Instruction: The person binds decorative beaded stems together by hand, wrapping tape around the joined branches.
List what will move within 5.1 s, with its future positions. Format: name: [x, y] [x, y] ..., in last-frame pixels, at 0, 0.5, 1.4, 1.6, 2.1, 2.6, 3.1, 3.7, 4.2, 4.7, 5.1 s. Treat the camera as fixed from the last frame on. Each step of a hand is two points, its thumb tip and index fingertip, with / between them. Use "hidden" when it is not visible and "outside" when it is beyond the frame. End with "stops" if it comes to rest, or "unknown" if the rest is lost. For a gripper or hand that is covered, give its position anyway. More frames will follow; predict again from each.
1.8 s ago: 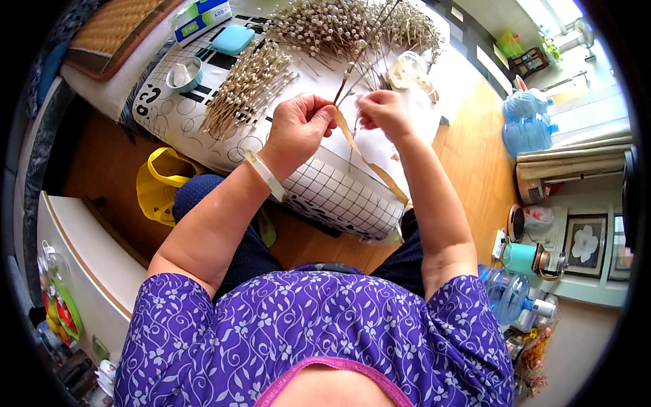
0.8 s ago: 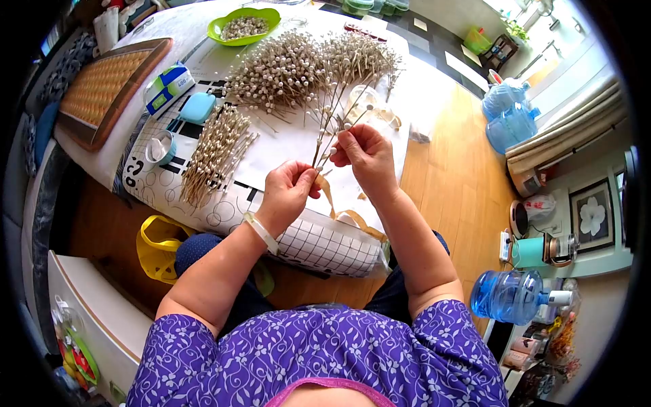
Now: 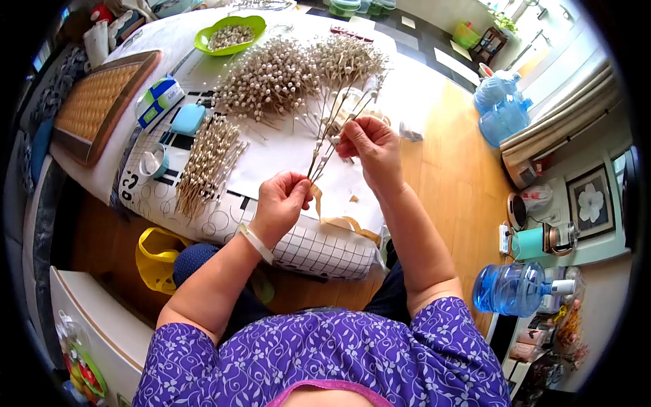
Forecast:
bunch of beaded stems: [324, 129] [321, 129] [323, 127] [312, 128] [314, 124] [313, 126] [310, 124] [323, 129] [314, 130] [315, 129] [316, 123]
single beaded stem: [347, 124] [348, 132] [345, 135] [341, 133] [337, 137] [335, 138] [333, 135] [343, 141] [335, 136] [333, 135] [337, 130]
left hand: [309, 183]/[311, 186] [306, 181]/[310, 181] [309, 182]/[311, 180] [304, 179]/[306, 178] [305, 180]/[309, 178] [300, 175]/[303, 175] [297, 174]/[302, 174] [305, 179]/[310, 182] [302, 179]/[306, 179] stops
right hand: [350, 125]/[347, 128] [328, 150]/[332, 137] [325, 153]/[326, 152] [323, 153]/[323, 152] [319, 151]/[321, 152] [321, 150]/[314, 154] [313, 159]/[305, 155] [326, 157]/[323, 156] [322, 151]/[322, 156] [316, 148]/[318, 155] [318, 147]/[320, 154]

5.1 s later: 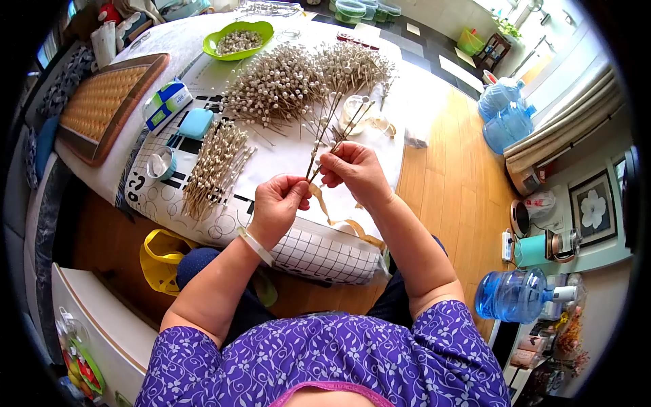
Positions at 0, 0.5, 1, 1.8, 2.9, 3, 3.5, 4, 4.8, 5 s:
bunch of beaded stems: [323, 130] [324, 130] [321, 152] [327, 151] [303, 136] [298, 121] [288, 112] [299, 122] [323, 125] [331, 131]
tan tape strip: [335, 223] [336, 222] [330, 223] [294, 250] [328, 220] [329, 219] [322, 216] [326, 227] [333, 223] [339, 225]
single beaded stem: [344, 137] [341, 144] [338, 150] hidden hidden hidden hidden [264, 178] stops
single beaded stem: hidden hidden hidden hidden hidden hidden hidden [370, 186] [372, 152] [365, 137]
left hand: [306, 184]/[309, 183] [307, 185]/[309, 183] [306, 187]/[309, 187] [291, 211]/[295, 207] [295, 174]/[298, 176] [289, 173]/[293, 174] [279, 173]/[283, 174] [288, 177]/[292, 178] [305, 176]/[310, 179] [317, 179]/[322, 182]

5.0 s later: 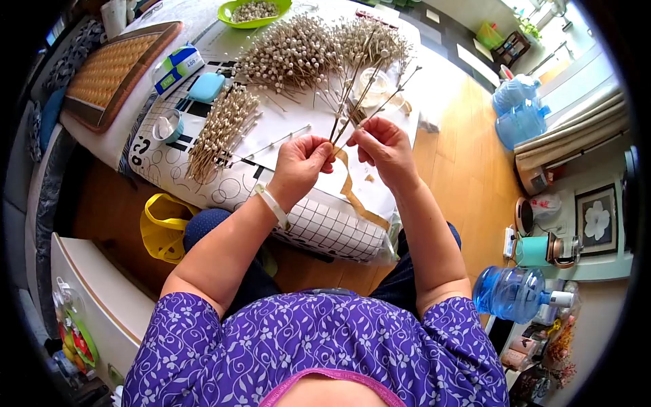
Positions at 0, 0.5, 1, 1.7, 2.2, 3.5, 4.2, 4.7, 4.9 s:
bunch of beaded stems: [348, 97] [357, 101] [364, 100] [375, 106] [377, 109] [377, 113] [378, 112] [369, 109] [357, 105]
single beaded stem: [384, 105] [382, 99] [392, 94] [401, 114] [401, 116] [396, 111] hidden hidden hidden
left hand: [330, 144]/[335, 148] [338, 145]/[340, 148] [338, 147]/[343, 151] [343, 154]/[345, 154] [344, 154]/[346, 155] [342, 152]/[347, 154] [343, 152]/[347, 153] [331, 150]/[336, 151] [324, 142]/[328, 143]
right hand: [357, 131]/[360, 134] [353, 133]/[354, 137] [359, 132]/[359, 139] [374, 124]/[379, 122] [379, 119]/[379, 114] [368, 127]/[367, 129] [369, 126]/[366, 125] [358, 128]/[354, 125] [363, 125]/[358, 117]

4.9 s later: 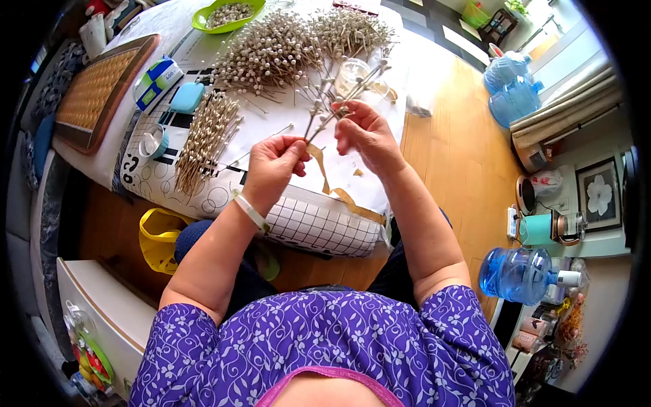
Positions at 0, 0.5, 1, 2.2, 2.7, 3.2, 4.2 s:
bunch of beaded stems: [334, 100] [320, 86] [301, 77] [298, 83] [299, 83] [305, 83] hidden
tan tape strip: [333, 191] [321, 185] [320, 179] [315, 178] [317, 177] [318, 177] hidden
single beaded stem: hidden hidden [376, 64] [322, 126] [313, 128] stops
left hand: [303, 143]/[308, 143] [288, 138]/[294, 140] [275, 131]/[281, 131] [283, 127]/[289, 128] stops
right hand: [341, 120]/[336, 112] [379, 99]/[380, 91] [383, 61]/[379, 60] [331, 128]/[327, 124] [324, 130]/[317, 128] [330, 132]/[322, 127] [328, 140]/[320, 131]

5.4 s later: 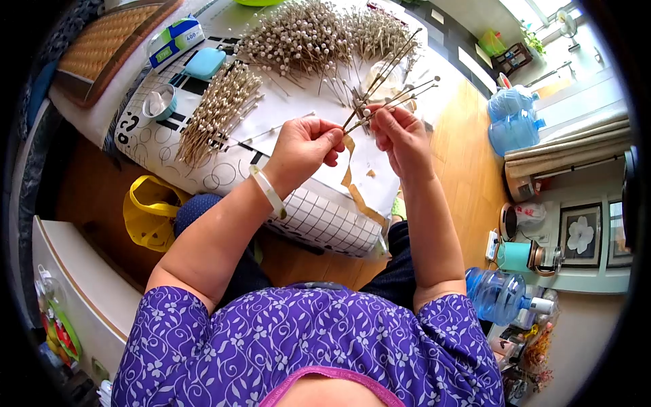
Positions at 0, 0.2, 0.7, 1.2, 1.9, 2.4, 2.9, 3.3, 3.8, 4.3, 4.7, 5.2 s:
bunch of beaded stems: [378, 92] [387, 100] [386, 106] [387, 104] [397, 105] [400, 105] [392, 101] [385, 95] [383, 92] [381, 89] [385, 99] [386, 102]
tan tape strip: [350, 184] [348, 190] [350, 190] [352, 189] [358, 186] [365, 184] [363, 182] [379, 190] [372, 187] [351, 167] [349, 171] [362, 176]
right hand: [380, 112]/[372, 113] [384, 113]/[377, 119] [380, 116]/[374, 120] [379, 116]/[371, 118] [380, 115]/[370, 117] [379, 116]/[369, 117] [368, 130]/[363, 107] [349, 133]/[344, 136] [346, 134]/[338, 132] [344, 127]/[336, 128] [354, 125]/[344, 129] [359, 126]/[353, 134]

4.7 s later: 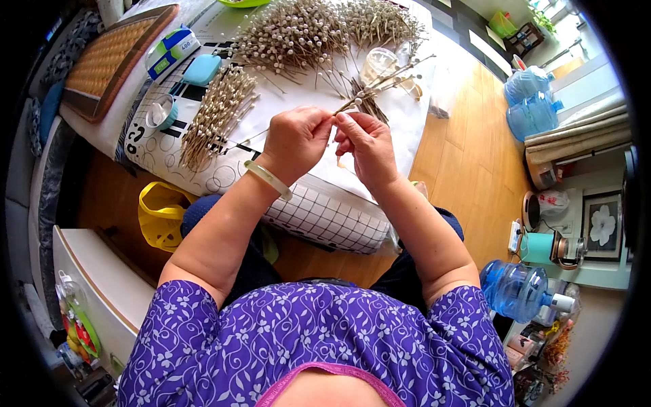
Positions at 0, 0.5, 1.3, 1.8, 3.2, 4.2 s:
bunch of beaded stems: [374, 86] [377, 89] [361, 81] [380, 87] stops
tan tape strip: [343, 166] [357, 170] [366, 177] stops
left hand: [325, 122]/[330, 118] [338, 124]/[339, 130] [332, 118]/[336, 124] [337, 127]/[340, 135] stops

